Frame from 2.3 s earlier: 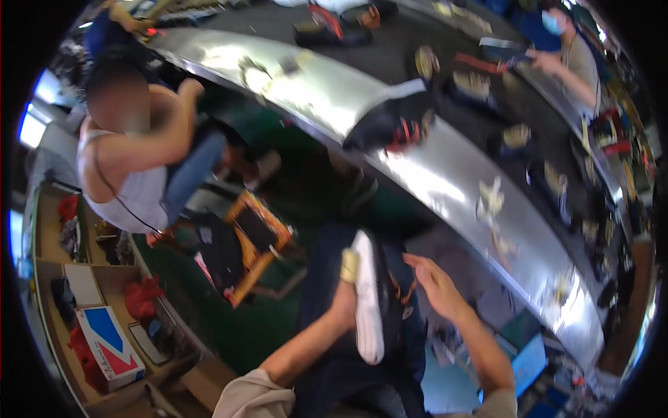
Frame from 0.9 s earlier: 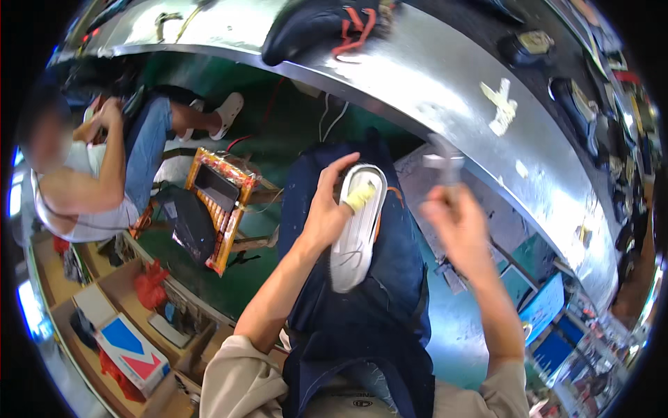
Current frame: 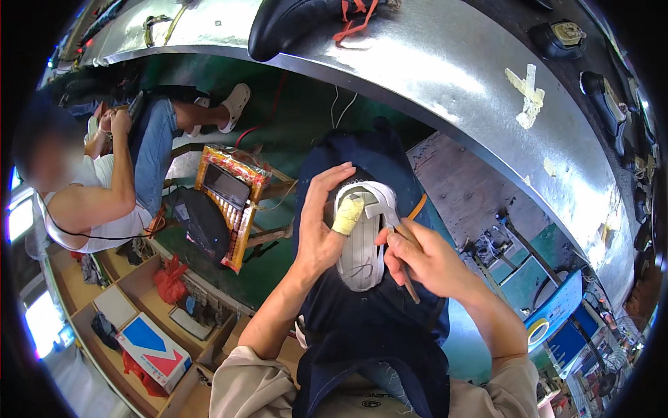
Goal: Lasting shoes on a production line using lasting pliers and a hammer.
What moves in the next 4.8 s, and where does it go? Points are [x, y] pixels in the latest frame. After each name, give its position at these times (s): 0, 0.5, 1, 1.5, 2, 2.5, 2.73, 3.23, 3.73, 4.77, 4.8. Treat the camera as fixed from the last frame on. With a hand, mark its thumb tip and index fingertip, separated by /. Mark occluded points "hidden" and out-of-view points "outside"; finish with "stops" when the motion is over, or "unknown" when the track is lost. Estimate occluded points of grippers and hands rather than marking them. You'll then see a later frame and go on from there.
black shoe with orange laces: [363, 234] [354, 232] [358, 230] [377, 223] [362, 223] [369, 225] [369, 220] [377, 215] [371, 221] [361, 225] [358, 223]
metal lasting pliers: [397, 238] [375, 219] [396, 213] [380, 261] [373, 259] [370, 268] [379, 273] [398, 269] [399, 229] [356, 204] [356, 199]
left hand: [359, 205]/[351, 172] [347, 192]/[352, 163] [342, 210]/[332, 177] [341, 239]/[350, 221] [332, 232]/[365, 227] [334, 235]/[366, 228] [351, 234]/[367, 232] [360, 258]/[357, 236] [338, 249]/[326, 216] [363, 226]/[332, 179] [361, 226]/[330, 178]
right hand: [390, 236]/[377, 245] [377, 246]/[389, 239] [395, 227]/[400, 230] [400, 273]/[405, 268] [383, 265]/[394, 258] [381, 280]/[393, 275] [370, 283]/[374, 290] [401, 284]/[418, 278] [405, 243]/[415, 238] [369, 217]/[379, 206] [370, 213]/[378, 201]

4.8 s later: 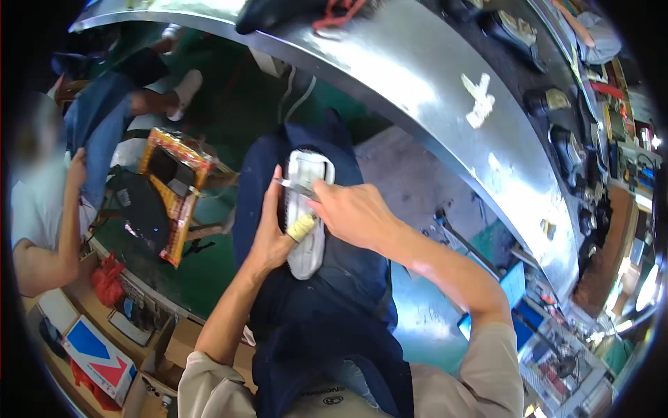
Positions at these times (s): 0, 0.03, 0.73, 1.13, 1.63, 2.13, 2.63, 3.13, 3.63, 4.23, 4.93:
black shoe with orange laces: [307, 214] [304, 212] [277, 226] [314, 220] [321, 217] [316, 220] [316, 216] [318, 216] [309, 219] [316, 218] [318, 216]
metal lasting pliers: [305, 191] [305, 186] [351, 209] [353, 251] [334, 239] [317, 212] [326, 238] [326, 250] [320, 263] [348, 263] [333, 219]
left hand: [309, 216]/[280, 167] [307, 215]/[278, 166] [214, 204]/[224, 192] [281, 179]/[301, 179] [291, 208]/[292, 182] [286, 202]/[287, 179] [296, 216]/[289, 180] [309, 216]/[289, 196] [309, 225]/[287, 191] [324, 256]/[279, 193] [301, 196]/[304, 179]
right hand: [317, 205]/[326, 195] [317, 202]/[326, 190] [333, 243]/[345, 217] [354, 256]/[344, 258] [330, 252]/[340, 251] [323, 229]/[337, 226] [331, 249]/[341, 242] [338, 267]/[348, 255] [327, 277]/[340, 264] [353, 281]/[365, 273] [324, 229]/[335, 241]

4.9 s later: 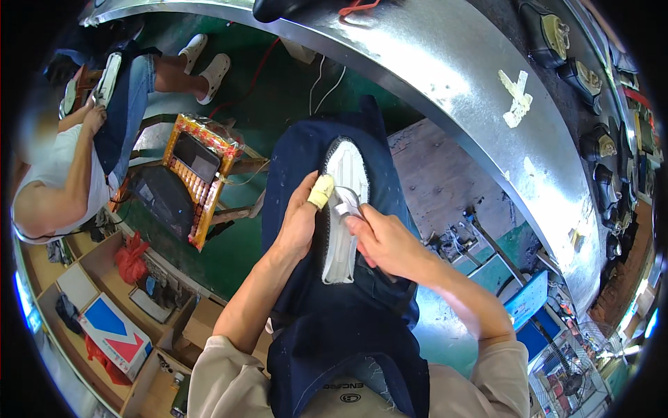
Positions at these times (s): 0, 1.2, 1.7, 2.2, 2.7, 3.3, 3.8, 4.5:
black shoe with orange laces: [342, 209] [334, 208] [341, 214] [318, 209] [319, 223] [324, 218] stops
metal lasting pliers: [357, 214] [514, 137] stops
left hand: [326, 189]/[329, 171] [313, 169]/[321, 147] [332, 172]/[340, 148] [353, 211]/[347, 218] [351, 202]/[368, 177] [332, 222]/[335, 222] [315, 218]/[327, 217] [301, 220]/[312, 203]
right hand: [347, 224]/[358, 236] [341, 253]/[364, 229] [296, 302]/[321, 300] [351, 258]/[349, 273] [330, 271]/[341, 271] [359, 218]/[363, 220] [335, 222]/[342, 197] [330, 226]/[330, 221]

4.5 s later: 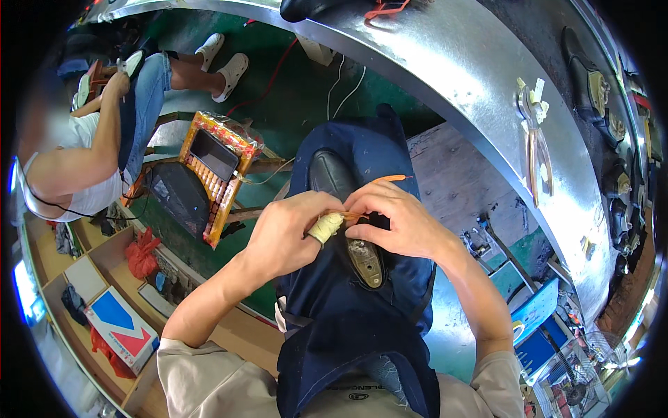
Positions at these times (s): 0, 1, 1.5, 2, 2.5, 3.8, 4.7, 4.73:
black shoe with orange laces: [348, 215] [331, 212] [339, 213] [371, 221] [576, 71] [599, 97] stops
black shoe with red laces: [334, 8] [334, 8] [334, 8] [334, 8] [334, 8] [341, 209] [360, 205] [356, 204]
metal lasting pliers: [533, 142] [533, 142] [533, 142] [533, 142] [533, 142] [562, 227] [421, 160] [422, 155]
left hand: [325, 220]/[336, 203] [337, 240]/[348, 237] [321, 227]/[320, 213] [324, 291]/[294, 251] [389, 128]/[399, 72] [313, 174]/[349, 195] [356, 169]/[352, 134] [354, 169]/[352, 135]
right hand: [353, 227]/[353, 222] [359, 220]/[356, 215] [398, 227]/[409, 220] [366, 258]/[384, 216] [560, 89]/[571, 85] [475, 282]/[493, 249] [391, 176]/[404, 167] [396, 172]/[407, 165]

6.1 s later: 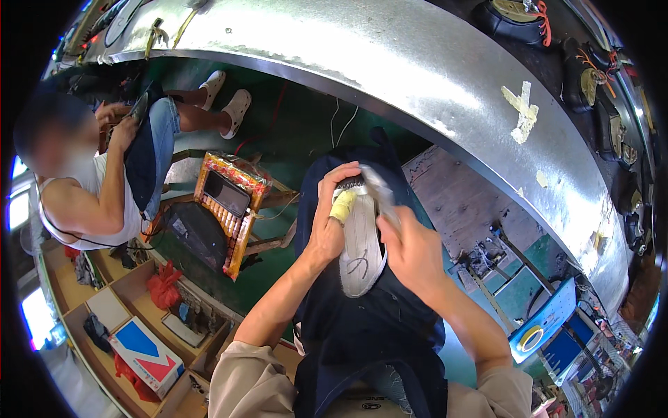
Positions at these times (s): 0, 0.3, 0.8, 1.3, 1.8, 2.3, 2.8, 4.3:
black shoe with red laces: [358, 236] [360, 239] [364, 240] [366, 244] [370, 238] [381, 246] [373, 248] [331, 255]
metal lasting pliers: [386, 207] [377, 201] [366, 275] [373, 286] [383, 291] [402, 244] [387, 250] [403, 241]
left hand: [346, 196]/[352, 172] [350, 199]/[352, 174] [358, 222]/[359, 170] [339, 259]/[365, 252] [372, 253]/[373, 249] [371, 279]/[352, 254] [358, 235]/[346, 197] [282, 223]/[287, 211]
right hand: [380, 226]/[387, 224] [379, 216]/[385, 215] [400, 270]/[394, 259] [386, 298]/[402, 294] [393, 303]/[412, 295] [410, 260]/[425, 251] [387, 260]/[402, 260] [384, 269]/[395, 251]

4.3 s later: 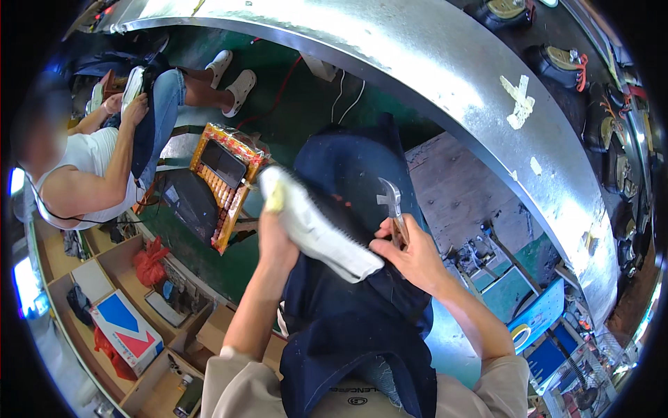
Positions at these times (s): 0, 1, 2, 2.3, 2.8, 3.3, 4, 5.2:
black shoe with red laces: [322, 225] [370, 218] [367, 217] stops
metal lasting pliers: [396, 214] [378, 232] [379, 225] [368, 238] [383, 249] [375, 266] [383, 237] [406, 176]
left hand: [275, 192]/[281, 182] [341, 207]/[351, 187] [339, 209]/[345, 185] [336, 213]/[341, 183] [348, 215]/[343, 192] [347, 230]/[337, 193] [347, 219]/[341, 189] [353, 200]/[349, 183]
right hand: [374, 246]/[387, 230] [388, 248]/[397, 244] [385, 243]/[398, 238] [371, 255]/[387, 250] [382, 262]/[389, 258] [375, 280]/[387, 272] [381, 243]/[381, 242] [399, 191]/[414, 185]

